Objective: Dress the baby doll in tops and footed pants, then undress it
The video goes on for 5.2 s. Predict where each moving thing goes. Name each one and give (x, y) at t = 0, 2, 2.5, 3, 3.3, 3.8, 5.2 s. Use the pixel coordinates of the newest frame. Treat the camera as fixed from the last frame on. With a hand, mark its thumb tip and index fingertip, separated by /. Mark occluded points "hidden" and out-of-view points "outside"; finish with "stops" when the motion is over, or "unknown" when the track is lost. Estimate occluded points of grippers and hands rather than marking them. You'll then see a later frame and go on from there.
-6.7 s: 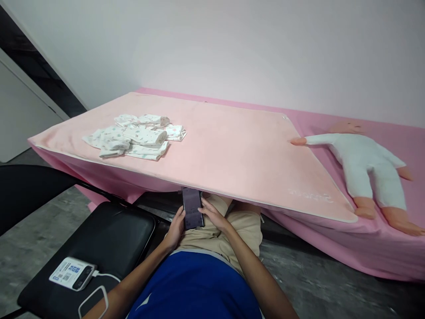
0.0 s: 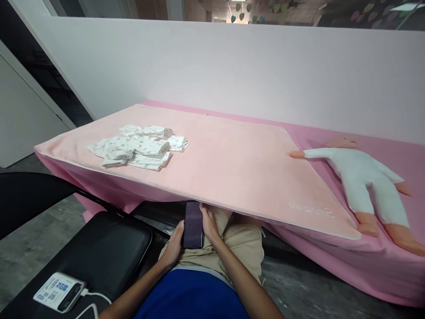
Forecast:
right hand: (201, 202)/(194, 204) (194, 221)/(194, 210) unknown

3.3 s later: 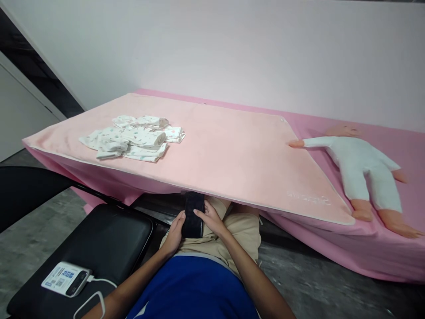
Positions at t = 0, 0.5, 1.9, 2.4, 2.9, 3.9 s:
right hand: (194, 210)/(195, 200) (192, 216)/(195, 201) (190, 212)/(194, 197) (198, 195)/(195, 197) (193, 214)/(196, 198) (192, 216)/(196, 199)

